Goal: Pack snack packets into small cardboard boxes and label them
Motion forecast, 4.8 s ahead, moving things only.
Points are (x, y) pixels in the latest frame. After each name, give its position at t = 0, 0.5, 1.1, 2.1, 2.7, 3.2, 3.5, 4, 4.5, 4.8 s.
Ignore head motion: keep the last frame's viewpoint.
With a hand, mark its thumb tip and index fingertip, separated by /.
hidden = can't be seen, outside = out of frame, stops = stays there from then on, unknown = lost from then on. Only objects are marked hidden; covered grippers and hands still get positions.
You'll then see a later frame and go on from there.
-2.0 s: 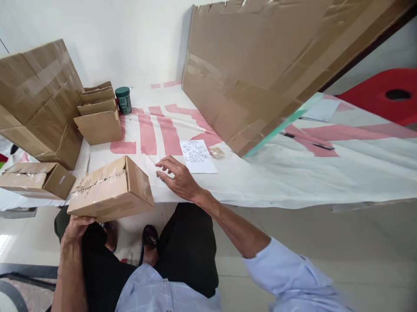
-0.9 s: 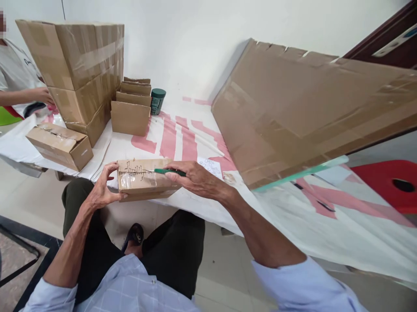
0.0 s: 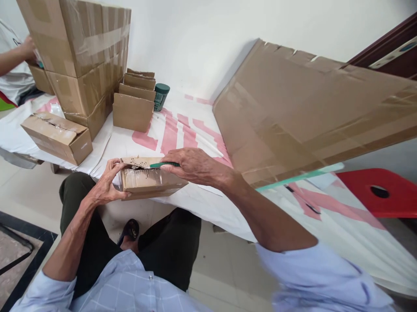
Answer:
small cardboard box: (150, 177) (150, 174) (149, 171) (144, 171) (145, 172) (149, 171) (144, 167) (156, 168) stops
green utility knife: (162, 165) (175, 162) (184, 178) hidden hidden hidden (189, 180) stops
printed snack packet: hidden hidden hidden (143, 174) (138, 175) (143, 168) (158, 142) (154, 138) (148, 113) (147, 118)
left hand: (128, 194)/(131, 166) (125, 190)/(128, 162) (126, 190)/(125, 153) (127, 188)/(122, 151) (127, 189)/(123, 152) (126, 187)/(124, 151) (125, 180)/(123, 143) (143, 154)/(138, 115) (134, 102)/(119, 97) (133, 119)/(119, 122)
right hand: (162, 165)/(159, 167) (174, 165)/(183, 168) (186, 171)/(183, 169) (152, 174)/(153, 176) (147, 174)/(146, 171) (150, 163)/(151, 169) (166, 137)/(174, 150) (159, 137)/(155, 144) (171, 128)/(159, 125) (165, 118)/(161, 124)

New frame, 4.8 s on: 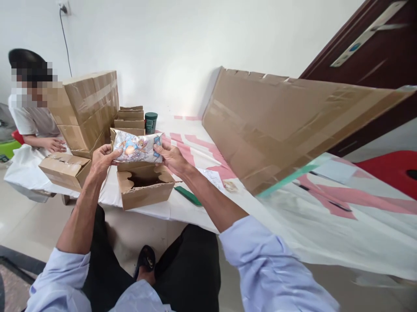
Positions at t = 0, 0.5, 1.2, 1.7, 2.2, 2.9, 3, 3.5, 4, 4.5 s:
small cardboard box: (145, 186) (145, 186) (145, 186) (145, 186) (147, 181) (147, 193) (145, 186) (158, 183) (158, 183) (148, 184)
printed snack packet: (137, 147) (137, 154) (141, 120) (123, 134) (128, 145) (129, 149) stops
left hand: (125, 150)/(116, 153) (126, 158)/(115, 162) (125, 130)/(106, 137) (116, 140)/(108, 137) (122, 145)/(118, 139) (125, 192)/(121, 174) (125, 185)/(120, 171) (152, 179)/(153, 174) (186, 200)/(188, 195) (130, 180)/(126, 174)
right hand: (151, 145)/(151, 149) (146, 150)/(150, 157) (161, 116)/(161, 118) (157, 165)/(159, 157) (162, 170)/(161, 173) (170, 176)/(173, 165) (179, 170)/(180, 164) (188, 187)/(181, 188) (186, 197)/(185, 205) (172, 196)/(169, 191)

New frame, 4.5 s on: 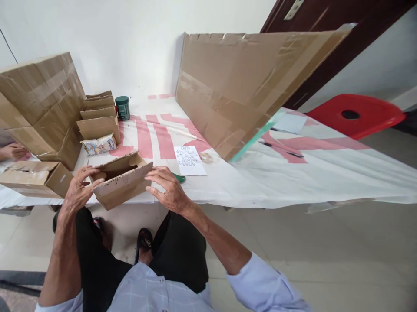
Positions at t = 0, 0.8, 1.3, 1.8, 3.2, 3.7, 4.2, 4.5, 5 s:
small cardboard box: (121, 179) (129, 181) (123, 174) (113, 166) (109, 165) (110, 151) (107, 142) (106, 135) (106, 135)
left hand: (102, 179)/(100, 173) (112, 181)/(110, 184) (87, 181)/(81, 172) (106, 183)/(96, 182) unknown
right hand: (147, 185)/(144, 181) (147, 175)/(141, 166) (142, 171)/(143, 174) (129, 166)/(127, 171) (117, 174)/(120, 172) (137, 169)/(135, 168) (140, 177)/(139, 181) (140, 176)/(139, 181) (142, 179)/(141, 183)

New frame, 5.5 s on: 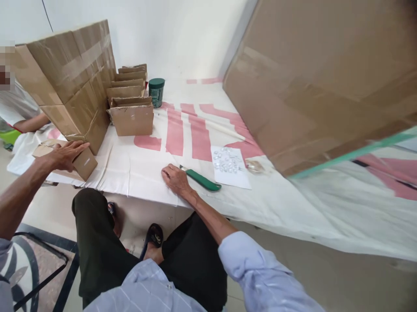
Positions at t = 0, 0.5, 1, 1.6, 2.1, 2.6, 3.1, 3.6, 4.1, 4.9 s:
small cardboard box: (66, 159) (115, 169) (122, 170) (141, 180) (145, 180) (145, 180) (157, 179) (164, 178) (159, 180) (156, 177)
small white label sticker: hidden hidden hidden hidden hidden hidden hidden hidden (138, 189) (152, 177)
left hand: (75, 172)/(89, 146) (141, 175)/(141, 144) (102, 180)/(97, 150) (126, 197)/(109, 176) (127, 199)/(114, 180) (123, 198)/(116, 180) (142, 205)/(130, 175) (151, 214)/(144, 174) (161, 205)/(145, 162) (158, 205)/(144, 164)
right hand: (164, 172)/(161, 175) (164, 172)/(162, 175) (165, 172)/(162, 176) (167, 162)/(166, 166) unknown

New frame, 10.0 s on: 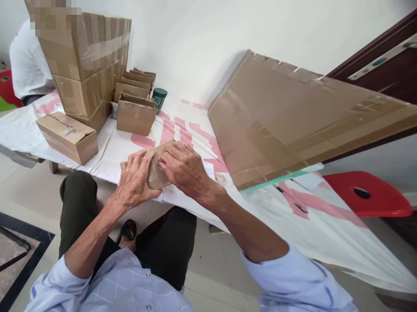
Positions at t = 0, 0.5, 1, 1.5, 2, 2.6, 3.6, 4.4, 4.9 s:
small cardboard box: (160, 166) (160, 167) (160, 164) (142, 161) (131, 162) (130, 160) (118, 158) (143, 162) (150, 165)
small white label sticker: hidden hidden (165, 163) (191, 162) (181, 167) (177, 164) (155, 156) hidden hidden
left hand: (154, 189)/(156, 154) (155, 189)/(157, 154) (153, 188)/(154, 152) (126, 181)/(117, 144) (119, 175)/(104, 150) (114, 164)/(106, 148) (91, 161)/(88, 145) (125, 168)/(119, 152) (133, 172)/(127, 155)
right hand: (160, 158)/(159, 164) (162, 160)/(156, 159) (168, 159)/(167, 166) (191, 156)/(190, 163) (179, 164)/(179, 167) (178, 162)/(176, 165) (155, 153)/(154, 158) (175, 161)/(176, 161) (181, 168)/(174, 167)

